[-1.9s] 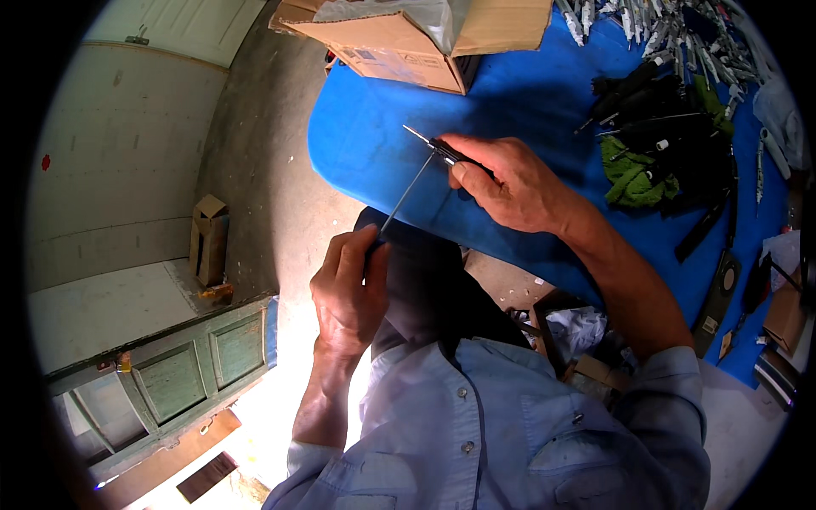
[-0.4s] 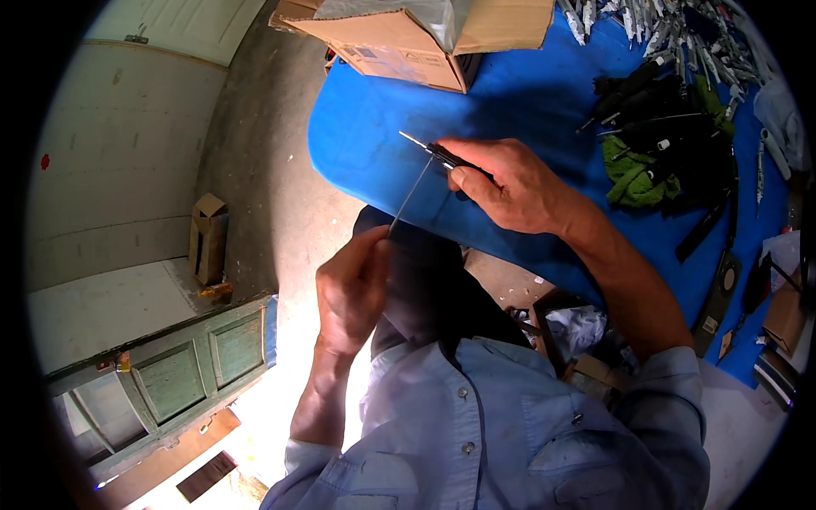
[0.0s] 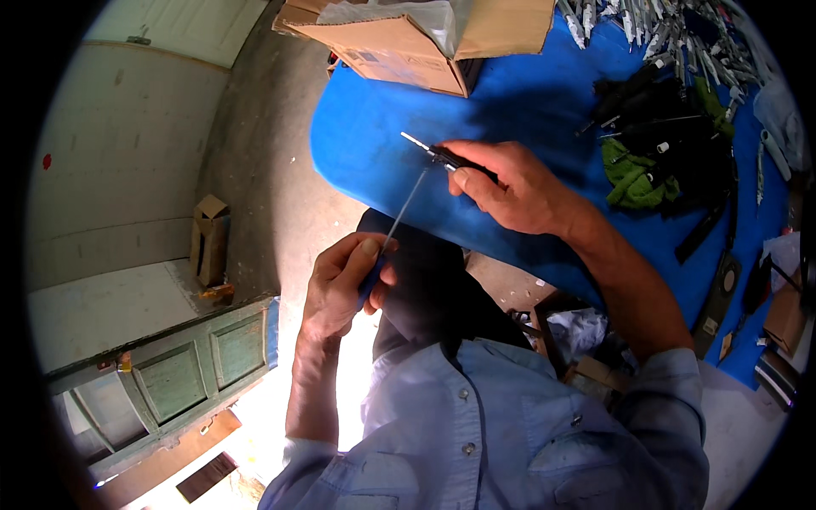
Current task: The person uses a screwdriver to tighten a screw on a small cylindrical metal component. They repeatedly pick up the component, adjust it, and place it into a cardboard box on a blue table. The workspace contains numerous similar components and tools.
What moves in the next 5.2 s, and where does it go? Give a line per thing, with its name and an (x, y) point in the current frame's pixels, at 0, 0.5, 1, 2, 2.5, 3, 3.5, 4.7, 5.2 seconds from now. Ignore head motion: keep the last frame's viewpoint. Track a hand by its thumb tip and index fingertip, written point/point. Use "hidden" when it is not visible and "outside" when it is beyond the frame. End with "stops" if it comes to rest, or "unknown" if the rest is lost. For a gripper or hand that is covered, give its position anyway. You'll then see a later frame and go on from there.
blue-handled screwdriver: (388, 240) (383, 174) (392, 161) (375, 230) (372, 265) (393, 263) (397, 260) stops
black cylindrical plastic housing: (471, 167) (479, 173) (475, 183) (471, 176) (476, 172) (471, 181) (472, 180) (470, 185) (469, 188)
small metal component with shaft: (436, 156) (440, 160) (440, 177) (439, 166) (442, 159) (438, 166) (439, 163) (436, 168) (436, 169)
left hand: (370, 239)/(388, 247) (411, 179)/(404, 174) (412, 156)/(416, 163) (383, 254)/(380, 214) (375, 297)/(367, 260) (391, 304)/(383, 267) (391, 300)/(387, 265) (390, 294)/(387, 260) (390, 293)/(388, 261)
right hand: (460, 175)/(437, 149) (462, 171)/(440, 165) (459, 189)/(435, 178) (463, 180)/(436, 152) (458, 181)/(440, 155) (461, 185)/(447, 163) (459, 183)/(427, 142) (455, 188)/(421, 147) (454, 188)/(421, 150)

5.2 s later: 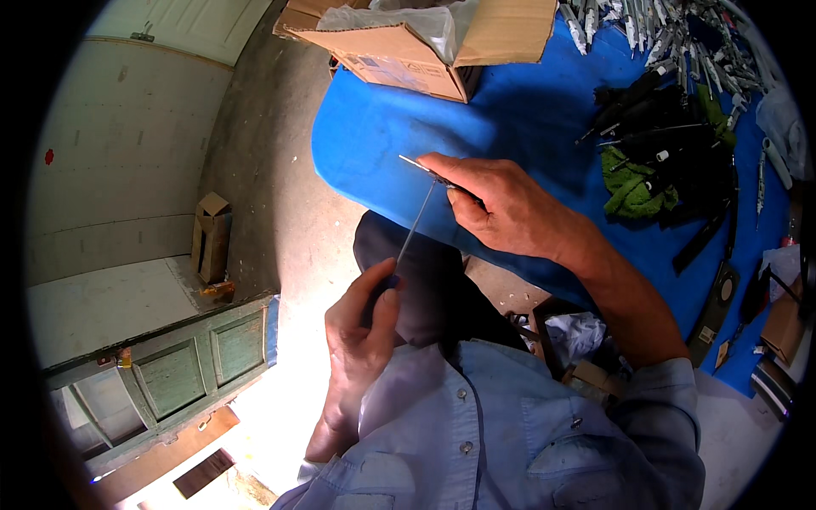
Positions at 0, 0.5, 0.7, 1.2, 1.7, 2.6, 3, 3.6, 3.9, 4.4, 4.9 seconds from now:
left hand: (389, 296)/(387, 264) (394, 298)/(382, 268) (391, 296)/(379, 269) (379, 272)/(383, 257) (380, 279)/(367, 260) (383, 281)/(370, 257) (370, 261)/(381, 255) (388, 275)/(374, 256) (379, 263)/(393, 255) (396, 274)/(381, 250) (378, 258)/(390, 250)

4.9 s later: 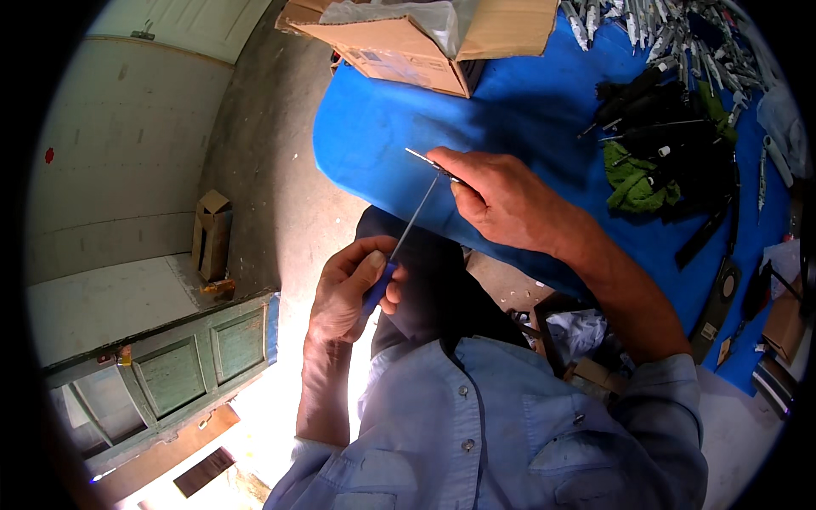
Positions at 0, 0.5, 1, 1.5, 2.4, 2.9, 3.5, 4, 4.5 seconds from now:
blue-handled screwdriver: (395, 250) (393, 248) (399, 248) (398, 242) (408, 177) (427, 167) (401, 175) (395, 178) (381, 192)
black cylindrical plastic housing: (471, 187) (473, 186) (471, 188) (471, 187) (471, 179) (472, 184) (473, 180) (485, 185) (489, 171)
small metal component with shaft: (440, 168) (442, 167) (440, 167) (441, 167) (443, 161) (442, 165) (435, 166) (459, 162) (459, 161)
left hand: (380, 253)/(392, 245) (392, 267)/(378, 242) (384, 250)/(398, 245) (393, 257)/(388, 239) (434, 178)/(427, 175) (434, 175)/(425, 181) (422, 173)/(430, 186) (423, 179)/(428, 184) (410, 194)/(415, 196)
right hand: (458, 186)/(434, 154) (460, 186)/(435, 152) (456, 186)/(437, 154) (460, 186)/(434, 152) (461, 183)/(443, 149) (465, 186)/(444, 163) (462, 191)/(435, 160) (473, 169)/(447, 151) (469, 181)/(450, 154)

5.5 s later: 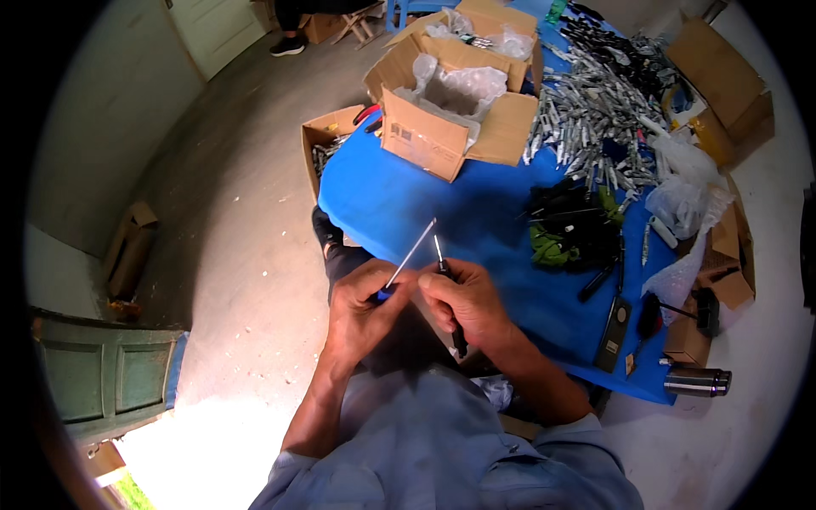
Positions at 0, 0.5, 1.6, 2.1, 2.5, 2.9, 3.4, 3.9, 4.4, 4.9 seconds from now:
blue-handled screwdriver: (391, 279) (378, 274) (365, 275) (337, 287) (338, 296) (339, 297) (337, 297) (354, 307) (349, 306) (321, 303)
black cylindrical plastic housing: (453, 310) (540, 187) (426, 318) (408, 335) (401, 340) (400, 340) (405, 334) (406, 323) (406, 322) (341, 304)
small metal component with shaft: (442, 264) hidden (410, 307) (386, 321) (379, 328) (383, 326) (387, 321) (387, 315) (389, 314) (417, 308)
left hand: (411, 286)/(413, 277) (399, 280)/(400, 276) (391, 276)/(394, 281) (355, 282)/(365, 297) (351, 287)/(363, 305) (355, 287)/(365, 301) (354, 291)/(364, 298) (383, 320)/(384, 304) (378, 319)/(375, 305) (342, 313)/(345, 293)
right hand: (423, 278)/(423, 286) (513, 148)/(514, 161) (406, 317)/(396, 288) (399, 349)/(379, 315) (386, 351)/(371, 318) (383, 347)/(382, 313) (392, 338)/(396, 321) (394, 330)/(397, 315) (398, 326)/(401, 315) (423, 320)/(425, 308)

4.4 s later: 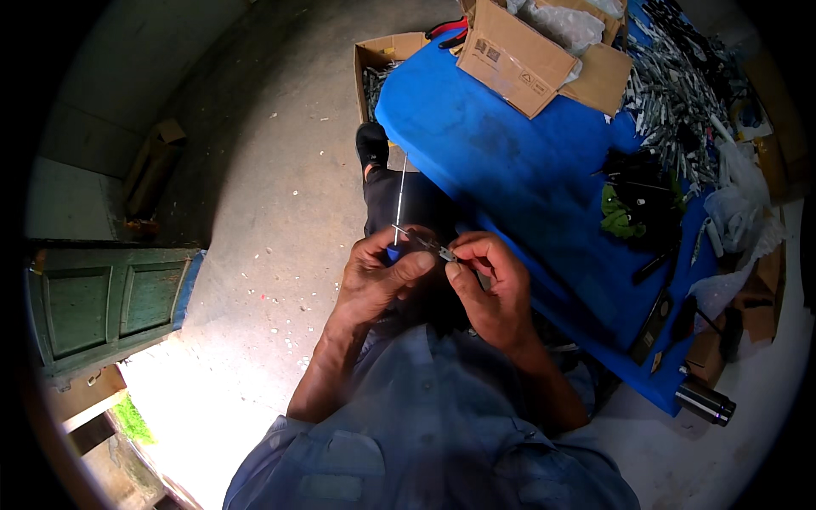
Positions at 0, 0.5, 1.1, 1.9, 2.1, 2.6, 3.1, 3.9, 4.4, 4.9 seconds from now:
blue-handled screwdriver: (396, 236) (363, 228) (372, 234) (395, 232) (403, 235) (395, 236) (398, 243) (351, 233) (356, 235) (386, 250)
black cylindrical plastic housing: (462, 265) (389, 232) (396, 239) (421, 242) (430, 244) (460, 256) (473, 254) (466, 263) (476, 260) (548, 247)
small metal component with shaft: (444, 252) (476, 250) (491, 249) (501, 248) (479, 263) (473, 273) (468, 273) (418, 257) (418, 258) (429, 261)
left hand: (430, 256)/(427, 239) (389, 243)/(394, 220) (390, 247)/(401, 225) (415, 246)/(421, 226) (421, 248)/(428, 228) (424, 247)/(425, 231) (430, 257)/(430, 249) (371, 234)/(382, 233) (372, 237)/(381, 235) (396, 241)/(402, 233)
right hand: (452, 268)/(458, 256) (481, 266)/(485, 252) (499, 259)/(496, 248) (510, 258)/(498, 254) (491, 272)/(479, 263) (477, 280)/(467, 269) (473, 285)/(475, 270) (479, 287)/(480, 266) (489, 282)/(489, 262) (558, 265)/(561, 244)

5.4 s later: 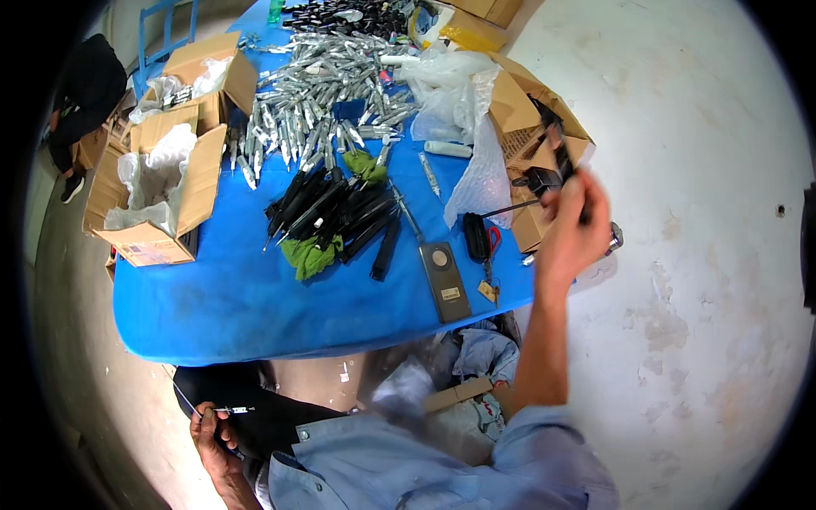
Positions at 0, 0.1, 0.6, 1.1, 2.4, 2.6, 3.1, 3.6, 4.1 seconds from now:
blue-handled screwdriver: (201, 416) (203, 412) (207, 408) (215, 387) (220, 389) (220, 389) (201, 385) (201, 363) (190, 353)
black cylindrical plastic housing: (564, 162) (591, 108) hidden hidden hidden hidden hidden hidden hidden
small metal component with shaft: (236, 409) (238, 407) (245, 405) (271, 379) (269, 369) (270, 370) (252, 361) (241, 329) (245, 253)
left hand: (210, 408)/(213, 403) (209, 406)/(212, 402) (212, 402)/(215, 398) (229, 382)/(235, 377) (236, 383)/(238, 374) (236, 383)/(237, 374) (215, 375)/(218, 368) (209, 352)/(217, 344) (197, 339)/(206, 334)
right hand: (575, 178)/(577, 167) (597, 121)/(599, 118) (459, 235)/(459, 226) (300, 377)/(291, 361) (285, 368)/(277, 360) (281, 370)/(274, 361) (270, 359)/(262, 348) (233, 349)/(225, 336) (231, 288)/(230, 281)

